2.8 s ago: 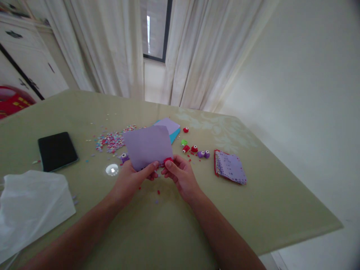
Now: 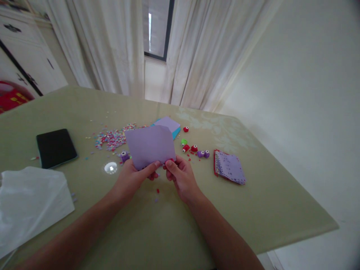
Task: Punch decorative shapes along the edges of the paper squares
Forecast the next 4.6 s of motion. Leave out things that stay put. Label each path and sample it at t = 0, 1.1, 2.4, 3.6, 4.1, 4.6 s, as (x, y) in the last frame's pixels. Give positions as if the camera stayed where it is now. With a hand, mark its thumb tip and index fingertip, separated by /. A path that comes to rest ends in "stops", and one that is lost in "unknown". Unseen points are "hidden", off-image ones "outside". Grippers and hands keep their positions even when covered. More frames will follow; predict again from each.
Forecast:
lavender paper square: (151, 146) (144, 144) (143, 142) (147, 144) (144, 143) (143, 142)
red craft punch: (167, 164) (160, 165) stops
red craft punch: (186, 149) (186, 149) (174, 161) (175, 155) stops
left hand: (161, 162)/(156, 168) (155, 159)/(150, 170) (154, 157)/(147, 170) (157, 160)/(151, 169) (153, 158)/(148, 165) (153, 157)/(147, 163)
right hand: (165, 160)/(166, 166) (174, 155)/(173, 155) (170, 165)/(169, 154) (178, 151)/(172, 152) (169, 157)/(171, 156) (184, 150)/(180, 142)

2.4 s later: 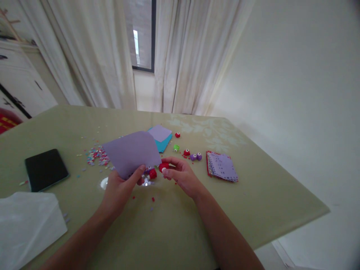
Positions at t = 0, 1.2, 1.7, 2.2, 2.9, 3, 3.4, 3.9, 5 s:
red craft punch: (164, 167) (164, 162) (168, 162) (168, 162) (168, 162) (168, 162) (168, 162) hidden hidden
purple craft punch: (193, 157) (193, 157) (193, 157) (194, 157) (194, 157) (193, 158) (177, 154) (171, 155) (163, 161)
green craft punch: (177, 148) (177, 148) (177, 148) (176, 147) (172, 154) stops
right hand: (161, 171)/(160, 162) (167, 157)/(163, 159) (160, 164)/(163, 163) (177, 155)/(172, 149) (192, 159)/(191, 157) (191, 158)/(191, 157) (171, 159)/(175, 150) (167, 162)/(168, 152) (163, 163)/(162, 158)

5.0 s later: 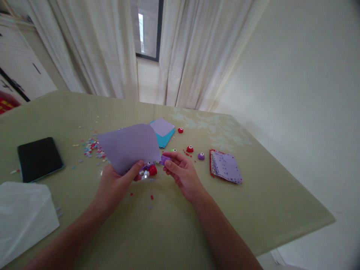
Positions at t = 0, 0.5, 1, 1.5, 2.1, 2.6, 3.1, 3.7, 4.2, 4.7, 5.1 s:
lavender paper square: (130, 148) (130, 147) (128, 147) (129, 148) (130, 148) (132, 149) (134, 149) (137, 150) stops
right hand: (164, 161)/(163, 155) (164, 161)/(164, 154) (165, 160)/(164, 154) (164, 161)/(164, 155) (163, 161)/(164, 155) (164, 160)/(165, 154) (168, 157)/(169, 152) (168, 157)/(169, 153) stops

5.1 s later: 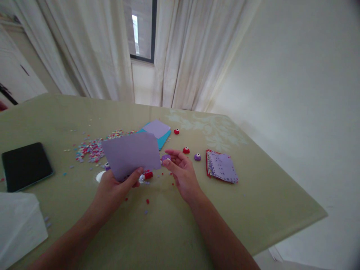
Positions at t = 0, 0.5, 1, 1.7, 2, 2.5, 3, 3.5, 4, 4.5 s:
lavender paper square: (132, 154) (133, 155) (133, 156) (133, 155) (134, 155) (135, 155) (136, 156) (135, 155) (129, 151) (149, 167)
purple craft punch: (166, 158) (165, 159) (164, 160) (158, 166) (158, 166) (160, 167) (160, 165) (158, 166) (168, 159) (173, 157)
left hand: (143, 170)/(134, 182) (144, 170)/(136, 179) (144, 170)/(137, 180) (145, 169)/(136, 182) (144, 169)/(137, 179) (145, 170)/(139, 181) (146, 170)/(139, 182) (145, 170)/(138, 183) (141, 165)/(133, 182) (150, 181)/(146, 181)
right hand: (163, 160)/(166, 152) (165, 158)/(163, 151) (162, 160)/(161, 151) (155, 168)/(157, 165) (157, 166)/(158, 165) (154, 167)/(157, 169) (155, 165)/(157, 169) (153, 166)/(155, 169) (170, 154)/(163, 159) (164, 159)/(166, 155)

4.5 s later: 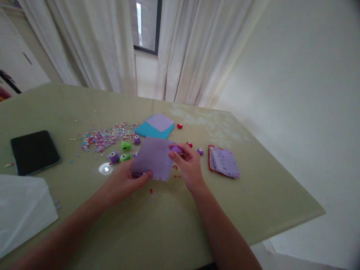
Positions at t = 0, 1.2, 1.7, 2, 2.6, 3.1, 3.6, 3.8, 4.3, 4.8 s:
lavender paper square: (153, 158) (134, 136) (141, 141) (140, 138) (138, 137) (143, 139) stops
purple craft punch: (177, 150) (154, 166) (161, 156) (155, 161) stops
left hand: (154, 172)/(150, 172) (140, 152)/(140, 160) (151, 160)/(148, 157) (151, 160)/(149, 160) (148, 156)/(147, 163) (150, 159)/(150, 164) (151, 159)/(151, 162) stops
right hand: (169, 151)/(170, 147) (148, 165)/(148, 160) (159, 157)/(158, 155) (150, 163)/(152, 161) (153, 162)/(152, 161) (152, 163)/(154, 163) stops

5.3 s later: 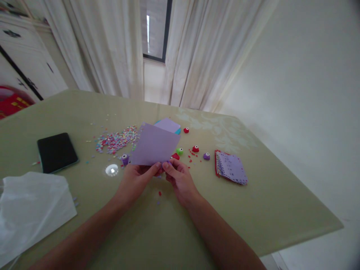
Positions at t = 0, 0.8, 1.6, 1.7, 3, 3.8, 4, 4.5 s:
lavender paper square: (155, 146) (159, 153) (136, 144) (141, 141) (153, 142) (149, 146) stops
purple craft punch: (164, 165) (186, 153) (172, 161) (172, 160) (165, 165) stops
left hand: (164, 163)/(161, 165) (165, 170)/(160, 175) (150, 156)/(149, 163) (156, 158)/(153, 161) (163, 161)/(162, 163) (162, 162)/(159, 162) (162, 162)/(159, 162) (162, 162)/(159, 165)
right hand: (162, 162)/(164, 168) (190, 150)/(183, 150) (165, 162)/(164, 157) (167, 160)/(165, 156) (161, 166)/(160, 167) (164, 161)/(163, 168) stops

